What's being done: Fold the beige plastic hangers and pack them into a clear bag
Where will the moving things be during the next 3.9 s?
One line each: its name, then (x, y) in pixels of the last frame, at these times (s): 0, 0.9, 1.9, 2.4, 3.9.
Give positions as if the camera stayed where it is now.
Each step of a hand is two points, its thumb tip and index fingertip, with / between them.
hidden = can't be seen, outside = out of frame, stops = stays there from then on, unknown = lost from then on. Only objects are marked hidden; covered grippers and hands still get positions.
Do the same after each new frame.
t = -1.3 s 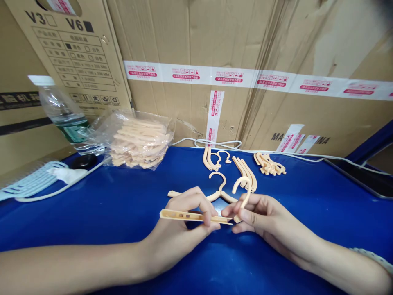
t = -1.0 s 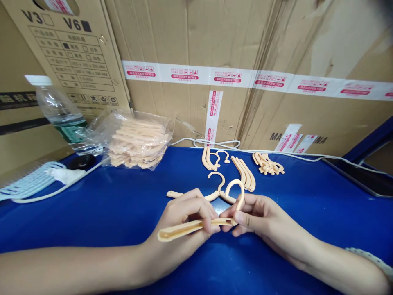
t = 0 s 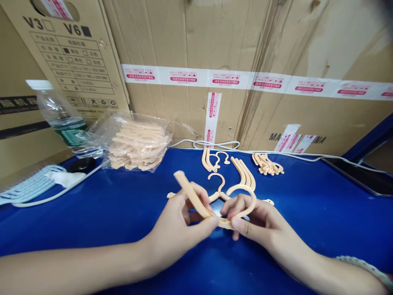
beige plastic hanger arm: (198, 203) (190, 195) (192, 197) (193, 200) (196, 203)
beige plastic hanger hook: (247, 192) (217, 177) (214, 197) (212, 208) (216, 208)
beige plastic hanger arm: (250, 174) (246, 165) (249, 187) (247, 194) (248, 200)
left hand: (218, 219)/(208, 207) (221, 215)/(204, 206) (222, 223)/(209, 209) (223, 228)/(212, 214) (227, 228)/(218, 224)
right hand: (228, 216)/(234, 223) (240, 182)/(236, 184) (232, 214)/(231, 205) (230, 222)/(228, 210) (226, 227)/(227, 220)

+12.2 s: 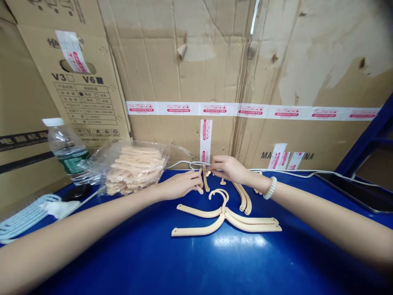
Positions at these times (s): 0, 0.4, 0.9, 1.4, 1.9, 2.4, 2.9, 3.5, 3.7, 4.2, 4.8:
beige plastic hanger arm: (200, 179) (197, 175) (203, 196) (189, 223) (189, 230) (194, 230) (197, 216) (196, 212) (196, 211) (195, 210) (189, 214)
beige plastic hanger hook: (209, 171) (219, 166) (236, 181) (242, 191) (229, 197) (234, 201) (233, 209) (215, 200) (215, 199) (224, 199) (207, 217)
beige plastic hanger arm: (247, 199) (247, 199) (247, 199) (247, 199) (247, 199) (247, 199) (247, 199) (243, 196) (244, 194) (243, 175) (238, 199)
left hand: (197, 187)/(202, 191) (195, 182)/(201, 187) (213, 215)/(209, 196) (212, 225)/(203, 236) (211, 227)/(203, 239) (216, 235)/(205, 245) (216, 230)/(209, 225) (223, 231)/(211, 222) (223, 233)/(211, 221) (223, 233)/(214, 229) (223, 233)/(211, 225)
right hand: (210, 171)/(207, 173) (218, 164)/(215, 164) (231, 202)/(239, 195) (228, 218)/(227, 211) (223, 225)/(221, 226) (224, 230)/(228, 233) (221, 239)/(227, 242) (237, 203)/(234, 203) (242, 208)/(240, 211) (250, 169)/(248, 173) (228, 221)/(226, 212)

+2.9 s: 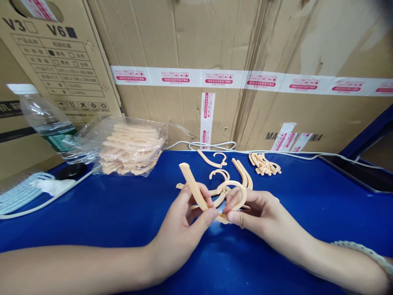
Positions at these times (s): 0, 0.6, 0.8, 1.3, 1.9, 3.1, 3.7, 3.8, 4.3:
beige plastic hanger arm: (204, 209) (204, 209) (204, 209) (204, 209) (204, 209) (204, 209) (204, 209) (204, 209) (209, 202)
beige plastic hanger arm: (198, 194) (197, 191) (196, 190) (196, 188) (189, 192) (179, 184) (209, 222) (208, 220) (207, 213)
beige plastic hanger hook: (239, 188) (218, 178) (218, 177) (229, 177) (210, 195) (214, 164) (224, 184) (224, 184) (222, 180)
beige plastic hanger arm: (247, 174) (247, 175) (247, 174) (251, 152) (245, 177) (243, 210) (253, 221) (253, 220) (252, 217)
left hand: (218, 208)/(211, 203) (226, 209)/(212, 200) (226, 210)/(212, 199) (225, 211)/(216, 207) (225, 211)/(212, 203) (206, 193)/(194, 193) (187, 218)/(190, 223) (185, 216)/(189, 220) (189, 206)/(196, 198)
right hand: (224, 217)/(229, 219) (240, 182)/(236, 182) (243, 188)/(241, 190) (260, 145)/(255, 151) (232, 200)/(229, 191) (259, 213)/(261, 208) (274, 215)/(280, 217) (274, 214)/(279, 214) (268, 211)/(263, 197)

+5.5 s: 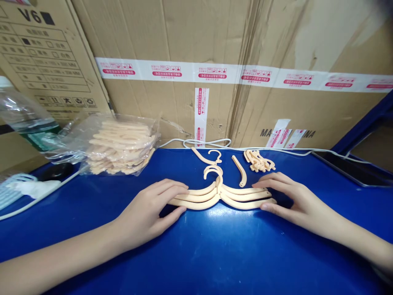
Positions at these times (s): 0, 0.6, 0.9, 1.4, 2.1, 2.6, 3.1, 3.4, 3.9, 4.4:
left hand: (182, 205)/(191, 196) (180, 202)/(185, 204) (180, 201)/(184, 205) (178, 200)/(184, 201) (171, 193)/(164, 201) (166, 193)/(150, 206) (167, 195)/(155, 207) (164, 197)/(150, 206) (164, 179)/(164, 183) (203, 157)/(205, 157)
right hand: (261, 205)/(254, 191) (261, 204)/(254, 192) (261, 203)/(254, 192) (261, 205)/(254, 193) (263, 196)/(259, 188) (265, 195)/(260, 187) (263, 195)/(259, 188) (265, 196)/(260, 189) (253, 177)/(247, 174) (220, 162)/(214, 162)

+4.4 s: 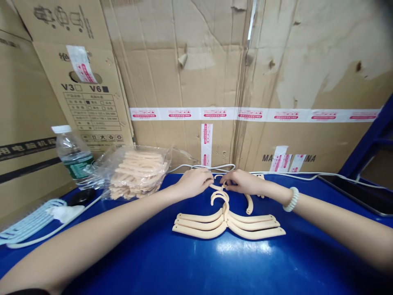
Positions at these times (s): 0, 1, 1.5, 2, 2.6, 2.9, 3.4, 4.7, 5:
beige plastic hanger arm: (211, 184) (194, 199) (200, 205) (202, 216) (207, 229) (203, 222) (190, 219) (188, 219) (192, 223)
beige plastic hanger hook: (222, 177) (231, 194) (250, 186) (235, 193) (245, 197) (241, 206) (231, 198) (213, 202) (208, 219)
beige plastic hanger arm: (250, 202) (250, 202) (250, 202) (250, 202) (250, 202) (250, 202) (248, 200) (240, 198) (239, 207)
left hand: (210, 182)/(212, 183) (202, 205)/(203, 205) (206, 203)/(207, 198) (206, 215)/(205, 214) (213, 231)/(213, 232) (221, 236)/(219, 226) (223, 233)/(220, 229) (225, 239)/(217, 231) (228, 247)/(219, 238)
right hand: (226, 187)/(220, 187) (238, 197)/(235, 200) (235, 211)/(234, 207) (231, 217)/(232, 222) (234, 222)/(238, 225) (229, 234)/(235, 235) (242, 202)/(235, 202) (231, 220)/(227, 212) (229, 233)/(225, 230)

